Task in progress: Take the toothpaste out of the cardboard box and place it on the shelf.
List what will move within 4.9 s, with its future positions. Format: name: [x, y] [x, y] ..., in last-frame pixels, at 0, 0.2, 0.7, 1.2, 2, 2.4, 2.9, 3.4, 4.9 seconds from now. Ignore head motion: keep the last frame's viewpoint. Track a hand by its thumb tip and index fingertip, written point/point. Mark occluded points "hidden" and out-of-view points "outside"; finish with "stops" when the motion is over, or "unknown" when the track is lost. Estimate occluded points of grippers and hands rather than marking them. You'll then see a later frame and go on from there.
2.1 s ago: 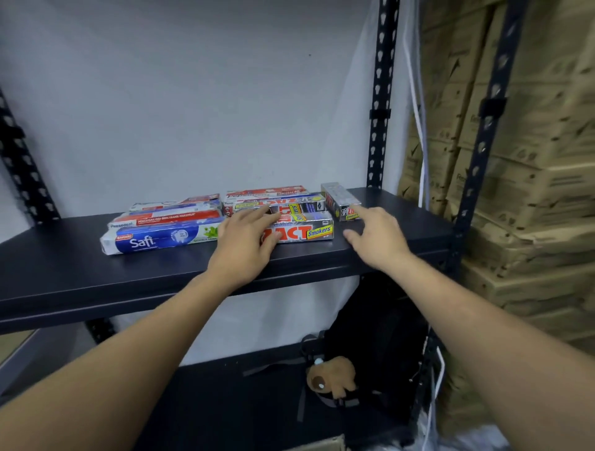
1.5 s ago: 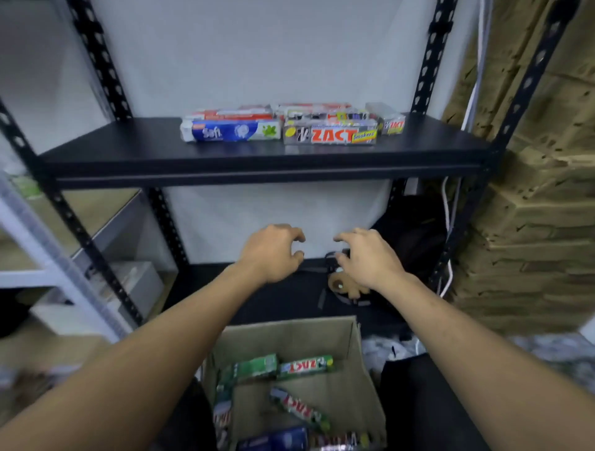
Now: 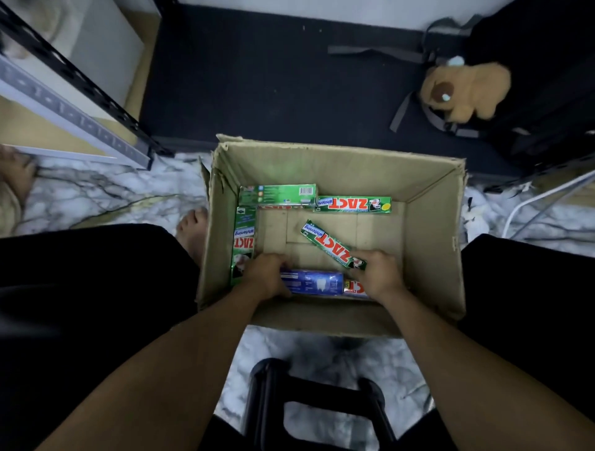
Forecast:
blue toothpaste box: [307, 282] [308, 282] [305, 268] [307, 265] [307, 256] [309, 241] hidden hidden hidden
green Zact toothpaste box: [333, 246] [333, 245] [331, 243] [353, 238] [358, 238] [386, 219] hidden hidden hidden
left hand: [292, 298]/[291, 269] [292, 298]/[292, 268] [293, 280]/[293, 256] [293, 270]/[293, 252] [298, 271]/[294, 245] [293, 254]/[290, 217] [88, 129]/outside unknown
right hand: [347, 271]/[350, 253] [346, 271]/[349, 254] [343, 272]/[348, 249] [364, 262]/[375, 244] [370, 255]/[374, 236] [396, 237]/[400, 210] outside unknown

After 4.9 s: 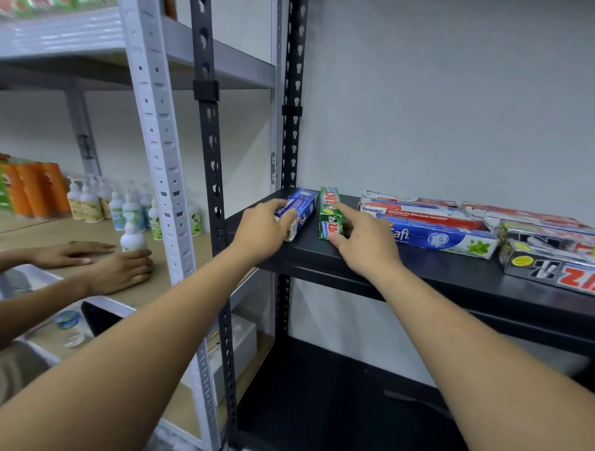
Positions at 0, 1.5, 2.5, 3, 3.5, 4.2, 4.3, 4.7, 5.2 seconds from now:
blue toothpaste box: [297, 210] [294, 197] stops
left hand: [293, 206]/[285, 199] [371, 330]/[372, 305] outside outside outside outside outside outside outside
right hand: [330, 231]/[338, 197] [409, 356]/[404, 311] outside outside outside outside outside outside outside

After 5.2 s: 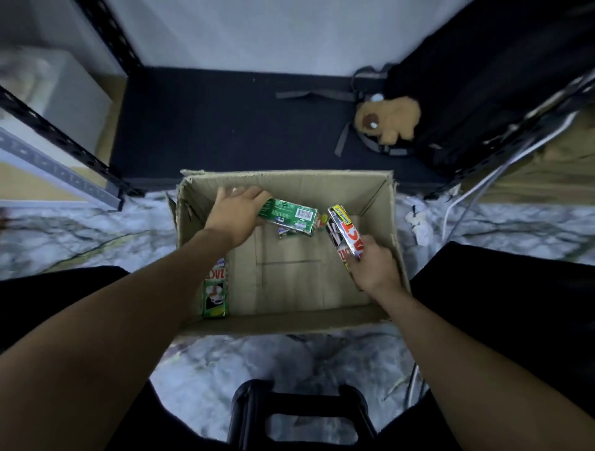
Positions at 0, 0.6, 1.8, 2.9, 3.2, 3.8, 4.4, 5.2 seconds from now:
green Zact toothpaste box: [281, 213] [372, 5] hidden hidden hidden hidden outside outside
silver Zact Smokers toothpaste box: [348, 237] [539, 29] hidden outside outside stops
left hand: [267, 220]/[267, 199] [319, 12]/outside unknown
right hand: [343, 249]/[357, 249] [574, 39]/[566, 40] unknown

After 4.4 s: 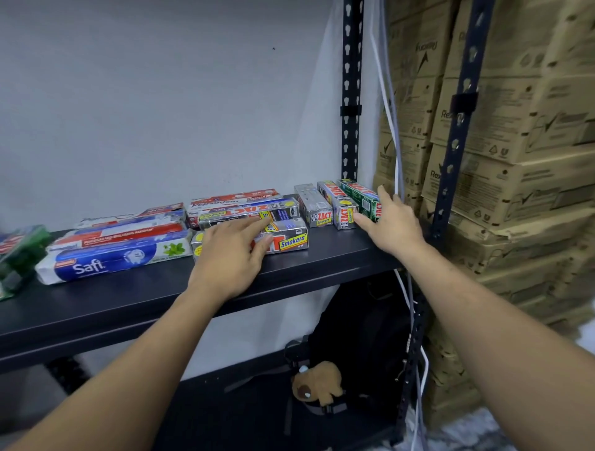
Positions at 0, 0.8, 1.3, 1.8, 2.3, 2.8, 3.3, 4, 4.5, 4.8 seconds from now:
left hand: [270, 233]/[268, 216] [233, 318]/[229, 279] outside outside outside outside outside outside outside outside
right hand: [354, 211]/[384, 185] [292, 311]/[292, 276] outside outside outside outside outside outside outside outside

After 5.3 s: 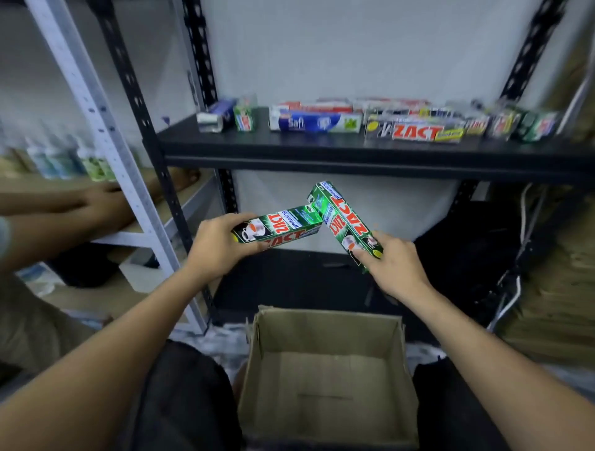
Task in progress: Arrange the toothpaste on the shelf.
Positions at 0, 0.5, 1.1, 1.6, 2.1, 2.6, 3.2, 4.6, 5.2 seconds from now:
green Zact toothpaste box: [277, 226] [241, 132] [198, 95] [191, 88] [203, 111] [204, 111] [213, 102] [205, 110] [204, 110]
green Zact toothpaste box: [345, 221] [317, 116] [254, 91] [255, 107] [255, 108] [255, 106] [256, 105] [250, 98] [250, 99]
left hand: [266, 248]/[256, 217] [236, 143]/[216, 120] [183, 99]/[180, 94] [189, 94]/[171, 86] [194, 107]/[196, 107] [198, 109]/[196, 104] [225, 107]/[213, 98] [201, 107]/[197, 105] [197, 106]/[194, 105]
right hand: [354, 244]/[363, 248] [324, 133]/[336, 136] [251, 106]/[268, 94] [255, 121]/[254, 102] [257, 121]/[256, 105] [261, 118]/[259, 95] [281, 128]/[283, 109] [237, 113]/[242, 112] [239, 125]/[232, 107]

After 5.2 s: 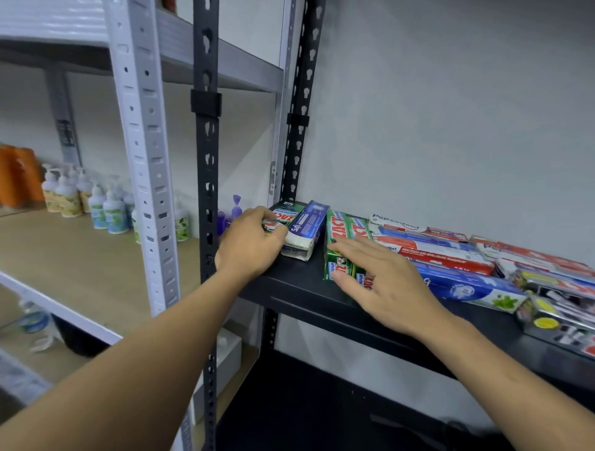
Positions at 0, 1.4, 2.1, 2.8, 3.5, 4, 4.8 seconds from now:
blue toothpaste box: [305, 228] [305, 224] [307, 221] [325, 213] [402, 204] [471, 245] [471, 244]
green Zact toothpaste box: [338, 240] [344, 255] stops
green Zact toothpaste box: [283, 216] [276, 216] [277, 213] [274, 214] [287, 220] [296, 225] [296, 219]
green Zact toothpaste box: [361, 242] [373, 266] stops
left hand: [280, 222]/[275, 216] [253, 219]/[255, 204] [259, 215]/[264, 215] [268, 218]/[267, 217] [276, 218]/[276, 218] [293, 221]/[282, 214] [290, 226]/[274, 205]
right hand: [335, 273]/[329, 241] [295, 246]/[281, 223] [294, 235]/[288, 223] [325, 229]/[334, 223] [450, 203]/[445, 203] [497, 274]/[500, 250] [327, 210]/[319, 206]

